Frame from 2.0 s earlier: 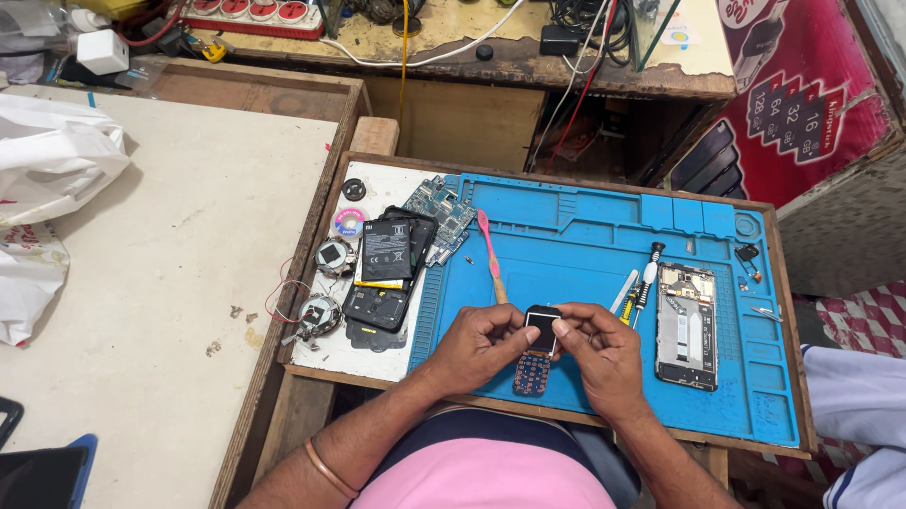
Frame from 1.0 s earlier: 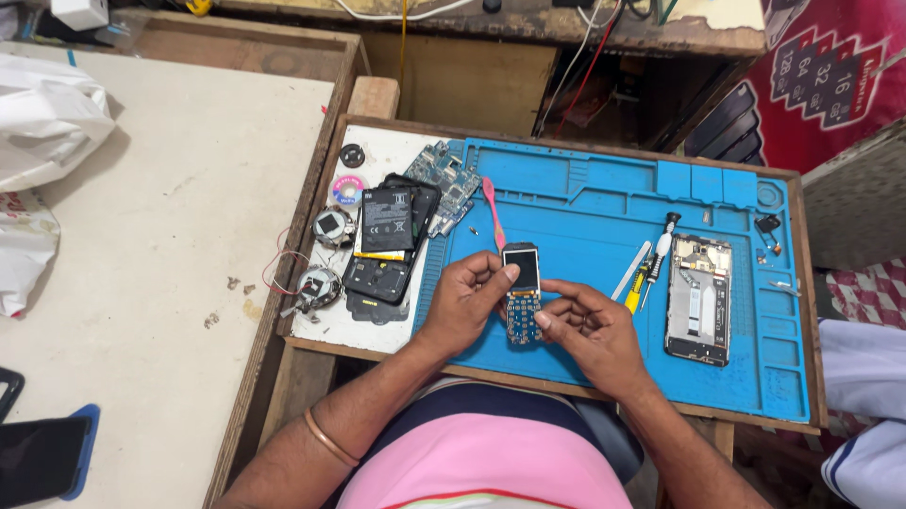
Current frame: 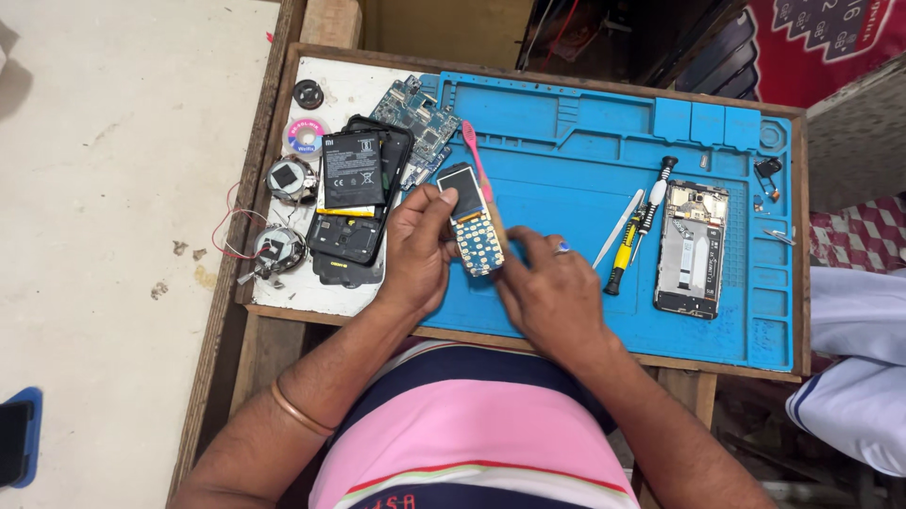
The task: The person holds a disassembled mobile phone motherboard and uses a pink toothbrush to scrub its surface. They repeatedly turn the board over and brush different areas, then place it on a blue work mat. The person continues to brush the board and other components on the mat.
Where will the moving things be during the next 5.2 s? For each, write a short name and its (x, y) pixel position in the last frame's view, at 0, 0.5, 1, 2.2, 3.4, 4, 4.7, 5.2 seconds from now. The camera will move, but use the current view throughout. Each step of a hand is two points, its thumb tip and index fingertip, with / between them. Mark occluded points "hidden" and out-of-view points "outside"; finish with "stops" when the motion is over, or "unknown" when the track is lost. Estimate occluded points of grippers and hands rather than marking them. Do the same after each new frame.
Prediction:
keypad phone motherboard with screen: (470, 219) (474, 232) (468, 231) (469, 238) stops
pink toothbrush: (487, 195) (557, 212) (532, 261) (520, 282) (525, 292) (538, 280) (537, 272) (538, 269)
left hand: (448, 194)/(452, 212) (459, 207)/(456, 227) (456, 206)/(451, 225) (462, 208)/(453, 229) (464, 211)/(457, 230) (464, 212)/(457, 232) (463, 203)/(452, 225) (464, 211)/(455, 230)
right hand: (497, 275)/(501, 252) (574, 245)/(570, 212) (567, 264)/(566, 258) (557, 279)/(553, 268) (565, 281)/(561, 270) (572, 282)/(568, 271) (573, 276)/(570, 264) (567, 274)/(563, 263)

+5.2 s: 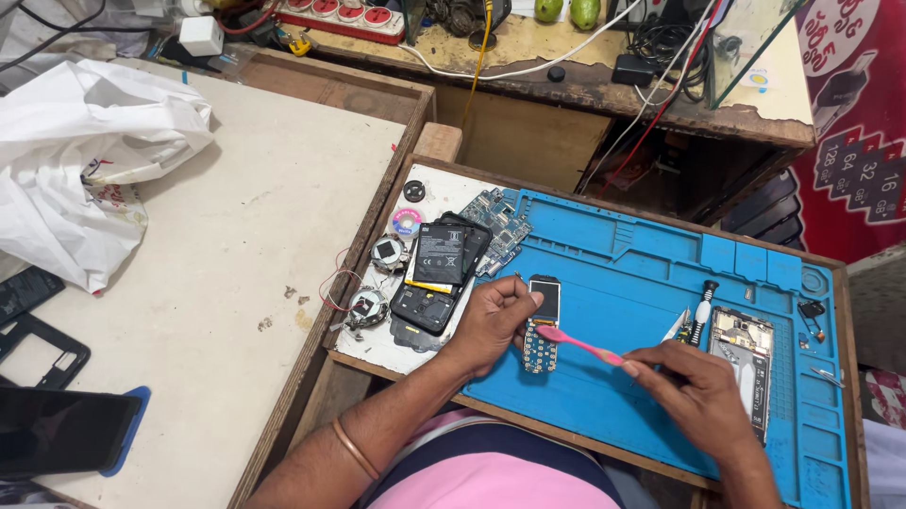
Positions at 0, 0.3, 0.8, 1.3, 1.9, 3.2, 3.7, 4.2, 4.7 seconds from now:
pink toothbrush: (604, 355) (590, 355) (607, 353) (609, 370) (600, 377) (598, 340) (591, 350) (603, 359) (596, 371)
right hand: (627, 369)/(623, 358) (619, 370)/(615, 359) (633, 374)/(628, 367) (634, 380)/(631, 373) (629, 386)/(626, 374) (632, 350)/(613, 348) (616, 363)/(611, 355) (628, 370)/(623, 363) (621, 374)/(616, 361)

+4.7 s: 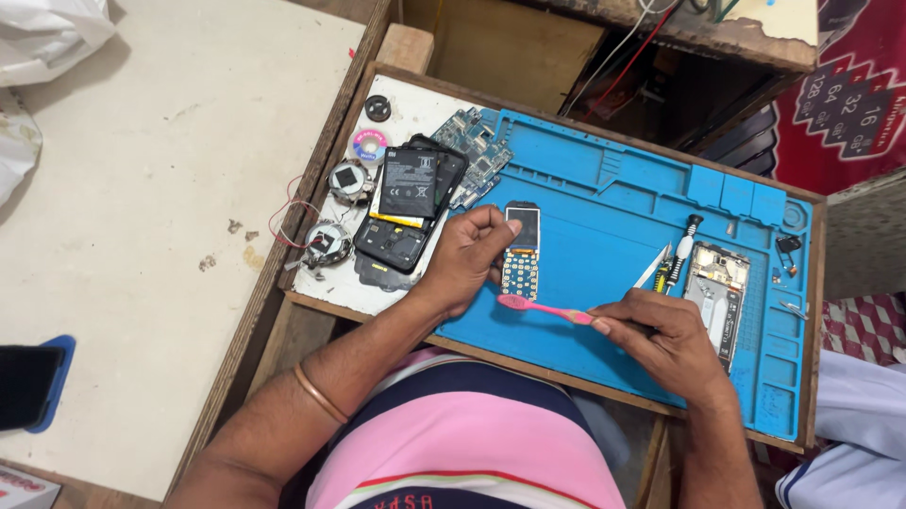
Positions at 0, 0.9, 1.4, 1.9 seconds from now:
pink toothbrush: (573, 315) (582, 293) (563, 293) (553, 307)
right hand: (599, 318)/(594, 305) (602, 306)/(606, 291) (580, 311)/(581, 299) (573, 315)/(570, 304)

